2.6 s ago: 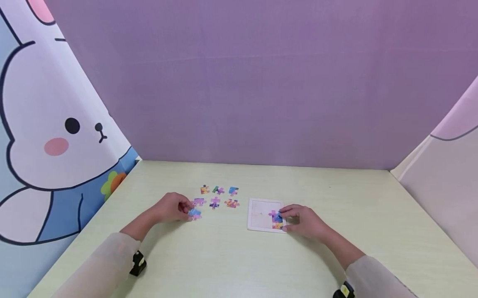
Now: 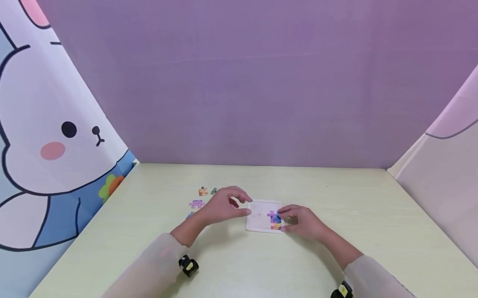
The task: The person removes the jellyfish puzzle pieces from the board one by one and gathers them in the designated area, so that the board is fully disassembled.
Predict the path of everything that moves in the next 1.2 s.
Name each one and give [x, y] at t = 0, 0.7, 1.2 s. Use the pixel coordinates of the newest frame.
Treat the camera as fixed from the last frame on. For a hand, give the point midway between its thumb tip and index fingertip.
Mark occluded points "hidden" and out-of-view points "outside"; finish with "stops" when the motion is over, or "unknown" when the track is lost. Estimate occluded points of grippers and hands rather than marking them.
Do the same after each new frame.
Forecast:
left hand: [250, 207] [265, 203] [268, 207]

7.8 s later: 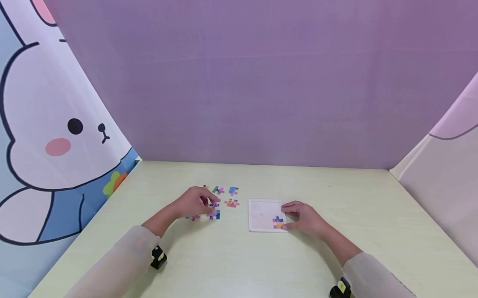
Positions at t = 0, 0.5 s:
left hand: [216, 208] [230, 206]

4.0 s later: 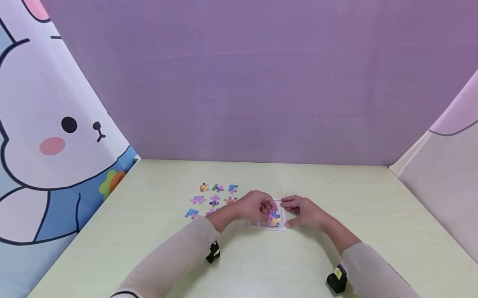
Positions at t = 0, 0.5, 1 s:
orange and blue corner puzzle piece: [274, 219] [264, 221] [251, 221]
left hand: [271, 218] [262, 219] [248, 220]

